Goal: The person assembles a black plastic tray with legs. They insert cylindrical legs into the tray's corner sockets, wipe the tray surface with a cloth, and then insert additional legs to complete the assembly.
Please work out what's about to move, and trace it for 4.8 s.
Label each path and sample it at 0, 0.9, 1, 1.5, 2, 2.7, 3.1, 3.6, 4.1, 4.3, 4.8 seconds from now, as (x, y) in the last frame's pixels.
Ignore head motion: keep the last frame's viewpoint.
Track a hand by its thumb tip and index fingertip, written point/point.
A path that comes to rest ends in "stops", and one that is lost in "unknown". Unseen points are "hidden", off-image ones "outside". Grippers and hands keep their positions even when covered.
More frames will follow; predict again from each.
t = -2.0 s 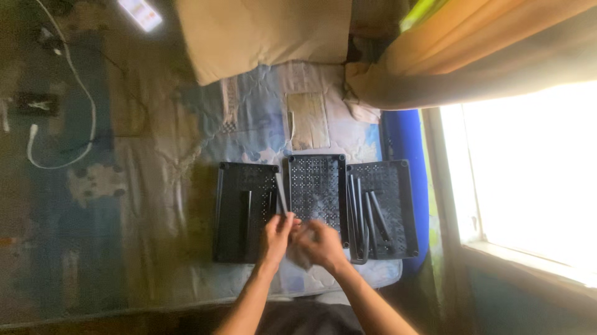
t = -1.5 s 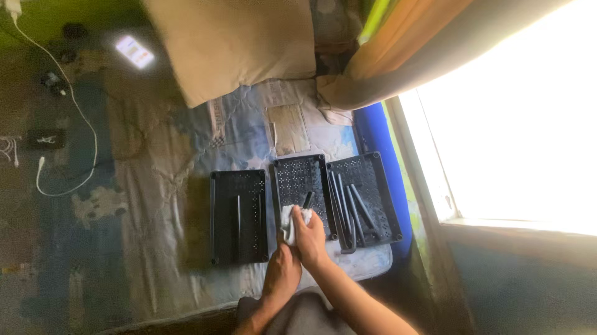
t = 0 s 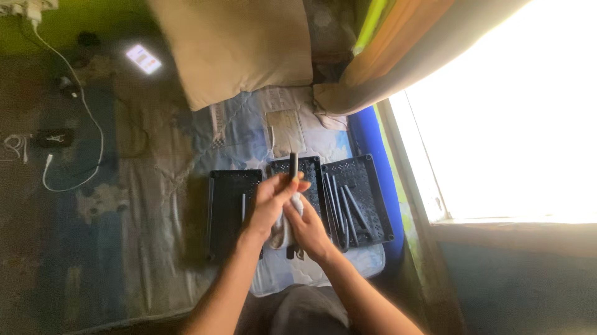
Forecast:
black perforated plastic tray: (234, 216) (234, 216) (234, 216) (234, 216) (234, 216) (234, 216) (234, 216) (234, 216) (246, 210) (247, 209) (276, 183)
light grey cloth: (285, 223) (317, 206) (310, 203) (322, 201) (304, 220) (308, 226) (299, 194) (299, 194) (299, 194) (299, 194) hidden
black cylindrical leg: (293, 200) (287, 201) (310, 200) (307, 215) (282, 196) (246, 204) (266, 237) (266, 218) (278, 218) (278, 215) (317, 193)
black cylindrical leg: (243, 214) (243, 214) (243, 214) (243, 214) (243, 214) (243, 214) (243, 214) (243, 214) (249, 216) (251, 214) (273, 191)
left hand: (295, 181)/(301, 176) (292, 186)/(288, 181) (302, 215)/(306, 202) (311, 221)/(306, 216) (282, 193)/(290, 194) (243, 194)/(245, 195) (266, 229)/(263, 227) (253, 225)/(247, 223) (234, 241)/(217, 239) (223, 245)/(216, 240) (218, 242)/(225, 261)
right hand: (289, 205)/(282, 198) (346, 203)/(315, 195) (330, 194)/(307, 191) (333, 184)/(319, 187) (312, 204)/(296, 205) (302, 218)/(302, 219) (280, 230)/(280, 227) (264, 228)/(271, 227) (271, 232)/(279, 227) (274, 228)/(278, 220) (310, 207)/(311, 202)

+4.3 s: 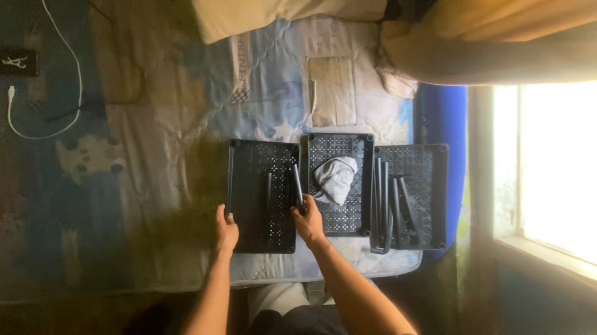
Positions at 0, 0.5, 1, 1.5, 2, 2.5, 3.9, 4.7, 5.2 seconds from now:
black perforated plastic tray: (263, 196) (312, 195) (333, 199) (344, 212) (334, 224) (327, 229) (321, 216) (347, 227) (342, 235)
black cylindrical leg: (298, 191) (358, 184) (378, 190) (408, 210) (409, 303) (401, 291) (394, 303) outside outside
black cylindrical leg: (269, 203) (305, 200) (312, 208) (333, 220) (359, 204) (360, 200) (358, 194) (389, 209) (382, 210)
left hand: (230, 212)/(222, 204) (224, 230)/(232, 249) (324, 243)/(328, 235) (343, 252)/(348, 246) (344, 256)/(345, 245) (344, 256)/(344, 243) (343, 245)/(343, 240) (351, 257)/(354, 252) (348, 257)/(352, 252)
right hand: (293, 207)/(298, 197) (345, 201)/(348, 193) (362, 201)/(366, 192) (400, 214)/(392, 202) (385, 297)/(391, 283) (382, 292)/(380, 273) (374, 297)/(382, 285) outside outside

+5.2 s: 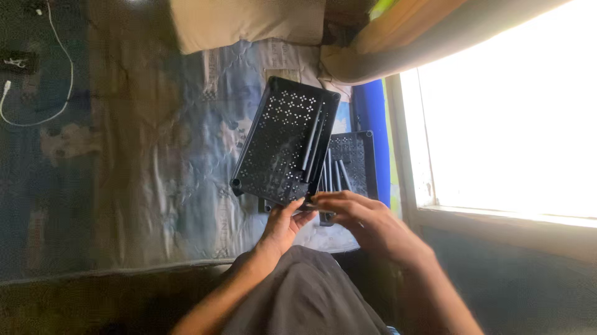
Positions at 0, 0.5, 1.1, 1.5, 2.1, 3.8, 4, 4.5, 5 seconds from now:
black perforated plastic tray: (285, 144) (282, 141) (279, 139) (280, 142) (284, 154) (289, 142) (281, 131) (282, 132) (278, 135)
black cylindrical leg: (323, 207) (321, 206) (321, 203) (321, 208) (319, 225) (378, 178) (383, 161) (391, 159) (386, 160)
black cylindrical leg: (312, 136) (304, 134) (303, 132) (307, 133) (303, 139) (513, 104) (386, 204) (325, 221) (309, 216)
black cylindrical leg: hidden hidden hidden hidden hidden (285, 127) (275, 115) stops
left hand: (298, 200)/(302, 199) (299, 201)/(302, 200) (298, 200)/(300, 196) (297, 203)/(298, 198) (301, 213)/(302, 207) (284, 206)/(282, 183) (283, 192)/(279, 173) (285, 190)/(280, 170) (286, 189)/(278, 174)
right hand: (333, 226)/(321, 204) (335, 220)/(338, 212) (343, 213)/(350, 210) (319, 200)/(325, 192) (300, 161)/(316, 156) (450, 163)/(452, 157) (422, 222)/(415, 211) (350, 243)/(332, 216) (325, 241)/(329, 222)

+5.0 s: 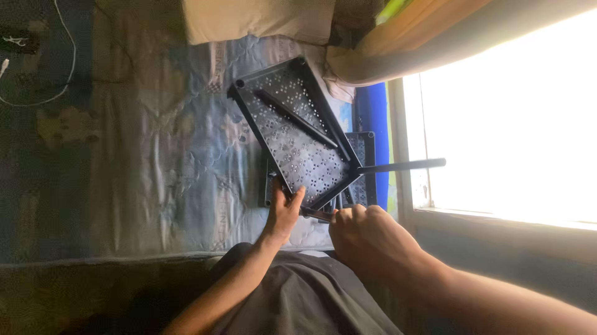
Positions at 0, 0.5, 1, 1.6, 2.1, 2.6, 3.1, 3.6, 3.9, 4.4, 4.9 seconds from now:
black perforated plastic tray: (297, 136) (295, 143) (298, 139) (303, 145) (301, 145) (303, 141) (287, 130) (303, 143) (311, 175) (309, 165) (310, 173)
black cylindrical leg: (403, 167) (389, 160) (391, 182) (391, 169) (397, 171) (400, 182) (383, 129) (416, 125) (398, 115) (368, 64) (378, 91)
black cylindrical leg: (331, 217) (326, 214) (325, 215) (319, 212) (323, 222) (327, 232) (328, 203) (396, 215) (418, 210) (411, 129) (415, 157)
black cylindrical leg: (297, 119) (318, 137) (328, 141) (331, 148) (333, 133) (337, 140) (377, 177) (402, 167) (409, 154) (521, 194) (310, 233)
black cylindrical leg: (338, 138) hidden hidden hidden hidden hidden hidden (344, 107) (340, 113) (329, 127) (293, 139)
left hand: (301, 189)/(293, 175) (299, 193)/(289, 176) (298, 193)/(291, 179) (300, 192)/(295, 182) (302, 196)/(297, 179) (306, 196)/(300, 177) (306, 183)/(296, 165) (260, 180)/(272, 178) (238, 180)/(251, 181) (267, 213)/(273, 194) (265, 189)/(268, 176)
right hand: (347, 242)/(352, 223) (344, 228)/(344, 209) (340, 230)/(344, 221) (339, 228)/(339, 224) (335, 160)/(341, 153) (342, 156)/(347, 153) (351, 189)/(356, 181) (369, 181)/(370, 171) (384, 174)/(382, 165) (430, 191)/(428, 184) (344, 251)/(316, 226)

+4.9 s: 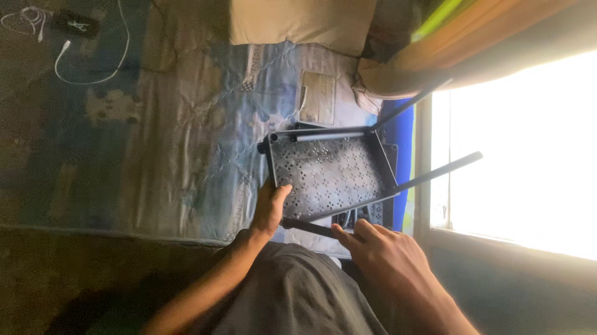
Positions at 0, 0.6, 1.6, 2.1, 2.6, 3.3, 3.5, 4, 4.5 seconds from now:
black perforated plastic tray: (332, 175) (327, 177) (323, 172) (327, 169) (322, 167) (312, 158) (305, 153) (319, 170) (311, 148)
black cylindrical leg: (410, 103) (394, 113) (394, 107) (399, 106) (390, 103) (360, 77) (326, 65) (308, 87) (305, 66)
black cylindrical leg: (439, 172) (423, 175) (418, 169) (423, 170) (416, 163) (395, 129) (371, 101) (359, 114) (356, 82)
black cylindrical leg: (326, 232) (307, 227) (322, 224) (320, 232) (314, 228) (300, 211) (289, 201) (332, 213) (358, 186)
black cylindrical leg: (330, 136) (314, 141) (325, 136) (343, 139) (380, 155) (414, 188) (414, 188) hidden hidden
left hand: (287, 185)/(290, 173) (284, 184)/(287, 188) (281, 185)/(284, 182) (284, 185)/(287, 182) (283, 189)/(281, 183) (284, 191)/(282, 181) (281, 188)/(286, 182) (267, 190)/(261, 185) (293, 163)/(290, 158)
right hand: (358, 254)/(333, 226) (322, 246)/(315, 222) (305, 229)/(312, 226) (298, 230)/(306, 224) (297, 232)/(305, 226) (284, 247)/(278, 236) (343, 192)/(340, 196) (333, 197)/(335, 186) (336, 194)/(336, 193)

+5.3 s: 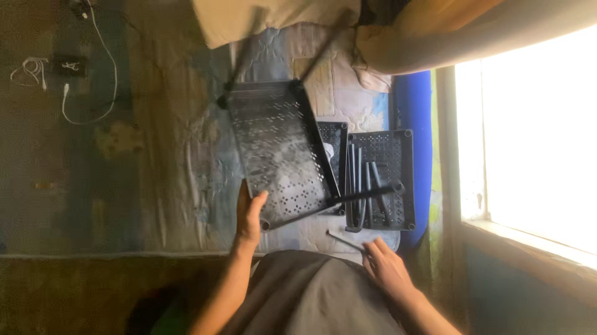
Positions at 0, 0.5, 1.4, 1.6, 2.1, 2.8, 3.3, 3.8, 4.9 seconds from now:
black perforated plastic tray: (282, 154) (306, 162) (313, 163) (311, 164) (318, 170) (301, 164) (288, 173) (266, 173) (271, 174)
black cylindrical leg: (243, 49) (318, 61) (296, 52) (314, 63) (320, 77) (294, 81) (250, 94) (225, 110) (232, 128)
black cylindrical leg: (326, 47) (372, 85) (391, 94) (391, 99) (389, 110) (351, 96) (327, 86) (287, 102) (294, 130)
black cylindrical leg: (368, 194) (390, 228) (387, 259) (385, 248) (391, 248) (373, 213) (332, 219) (286, 217) (302, 234)
black cylindrical leg: (351, 243) (265, 288) (229, 315) (244, 312) (297, 280) (303, 275) (234, 251) (213, 215) (237, 216)
left hand: (261, 194)/(260, 174) (279, 198)/(282, 187) (279, 193)/(284, 188) (280, 192)/(285, 186) (287, 195)/(288, 188) (286, 198)/(280, 188) (257, 203)/(264, 188) (236, 196)/(231, 195) (255, 193)/(244, 193)
right hand: (363, 255)/(363, 241) (336, 263)/(306, 233) (300, 250)/(306, 243) (305, 248)/(312, 238) (308, 243)/(311, 241) (294, 250)/(301, 238) (360, 188)/(367, 180) (289, 198)/(292, 190) (316, 203)/(316, 201)

